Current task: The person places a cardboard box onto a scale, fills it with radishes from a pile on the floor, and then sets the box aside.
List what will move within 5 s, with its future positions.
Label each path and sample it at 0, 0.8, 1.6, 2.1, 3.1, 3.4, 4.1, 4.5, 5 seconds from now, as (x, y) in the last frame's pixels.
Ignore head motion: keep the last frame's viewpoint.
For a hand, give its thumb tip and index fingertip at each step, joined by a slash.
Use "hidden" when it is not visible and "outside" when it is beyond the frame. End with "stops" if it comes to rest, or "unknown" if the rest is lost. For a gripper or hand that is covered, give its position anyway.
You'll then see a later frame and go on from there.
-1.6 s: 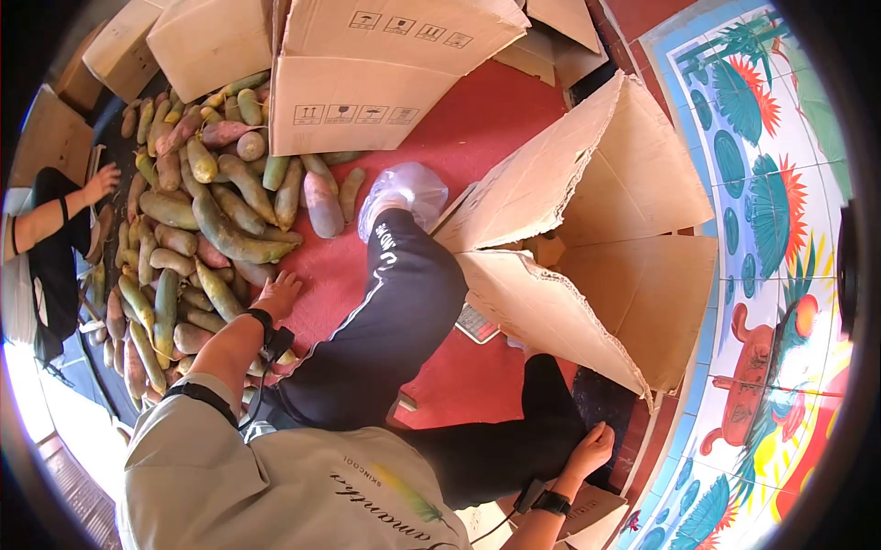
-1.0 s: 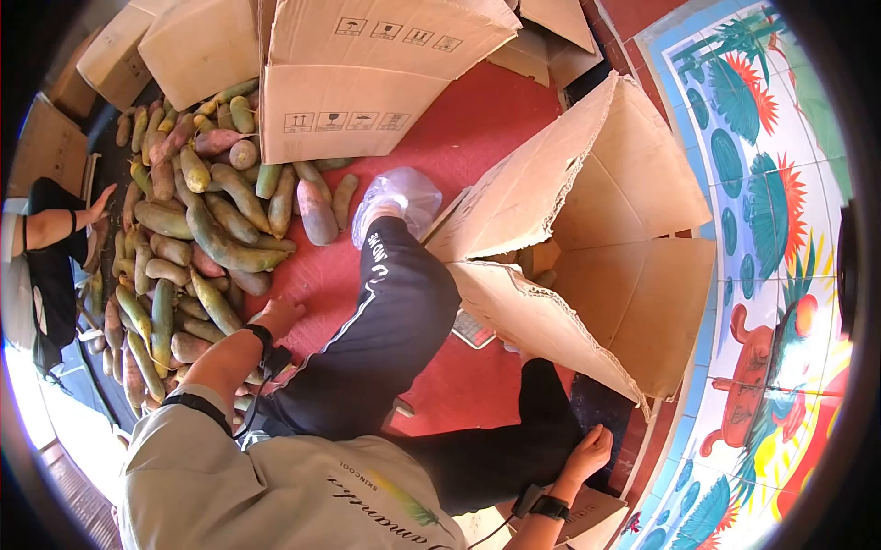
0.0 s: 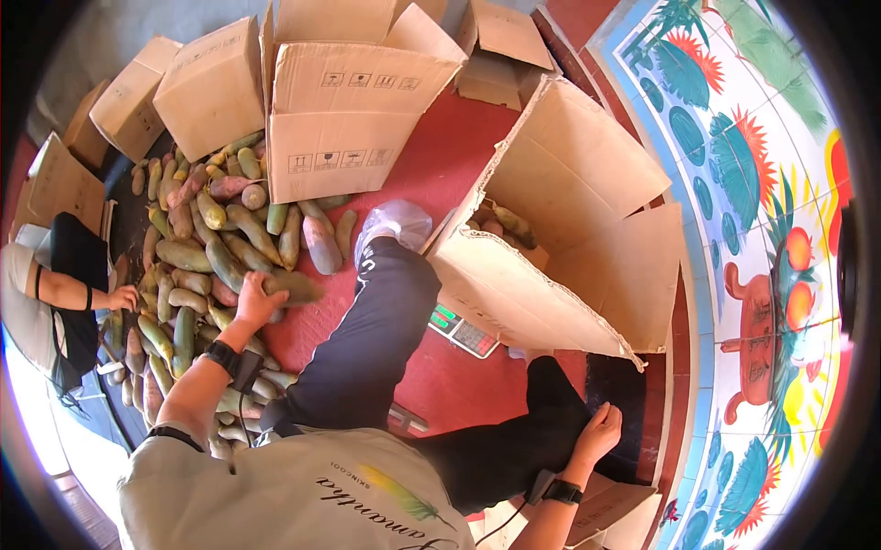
thick green radish: (290, 287) (500, 220) stops
smaller printed cardboard box: (610, 514) (610, 514) (610, 514) (610, 514) (610, 514) (610, 514) (584, 529) (578, 525) (566, 525)
left hand: (283, 296)/(269, 277) (518, 258)/(544, 211) (396, 247)/(418, 222) (272, 289)/(274, 275) (295, 262)/(301, 242) (316, 266)/(320, 242) (406, 290)/(419, 265) (401, 283)/(411, 256) (407, 281)/(421, 255)
right hand: (608, 404)/(604, 412) (609, 409)/(605, 417) (609, 409)/(605, 415) (608, 406)/(604, 414) (602, 419)/(605, 421) (598, 449)/(596, 453) (554, 468)/(549, 471) (546, 469)/(542, 474) (533, 483)/(530, 485)

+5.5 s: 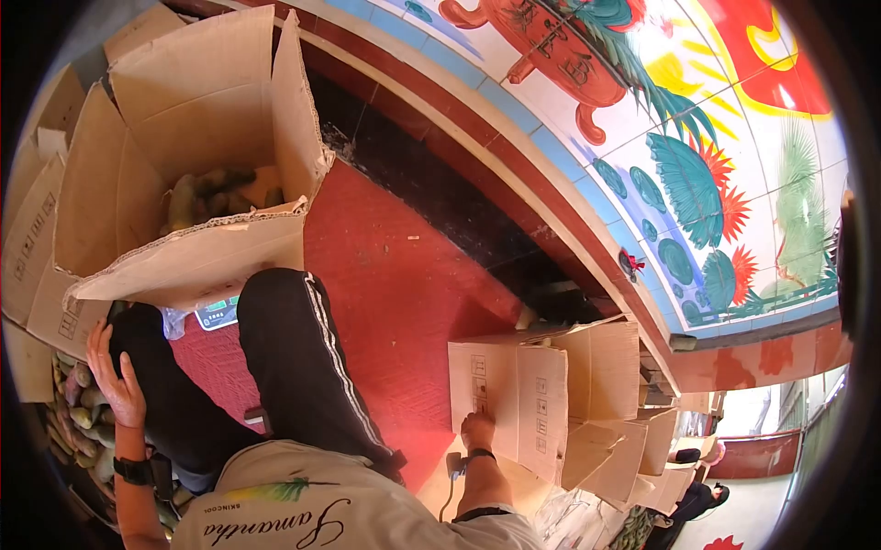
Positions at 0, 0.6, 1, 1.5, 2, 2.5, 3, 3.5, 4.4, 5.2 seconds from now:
large open cardboard box: (195, 176) (195, 176) (195, 176) (195, 176) (195, 176) (195, 176) (195, 176) (195, 176) (195, 176) (191, 157)
smaller printed cardboard box: (544, 399) (547, 398) (546, 405) (536, 418) (541, 409) (547, 407) (533, 436) (525, 446) (597, 508) (597, 508)
right hand: (465, 416)/(469, 419) (475, 343)/(480, 340) (465, 384)/(470, 382) (455, 430)/(457, 431) (488, 373)/(492, 371) (507, 350)/(510, 349) (486, 381)/(490, 377) (472, 435)/(472, 432) (459, 392)/(468, 391) (298, 103)/(319, 118)

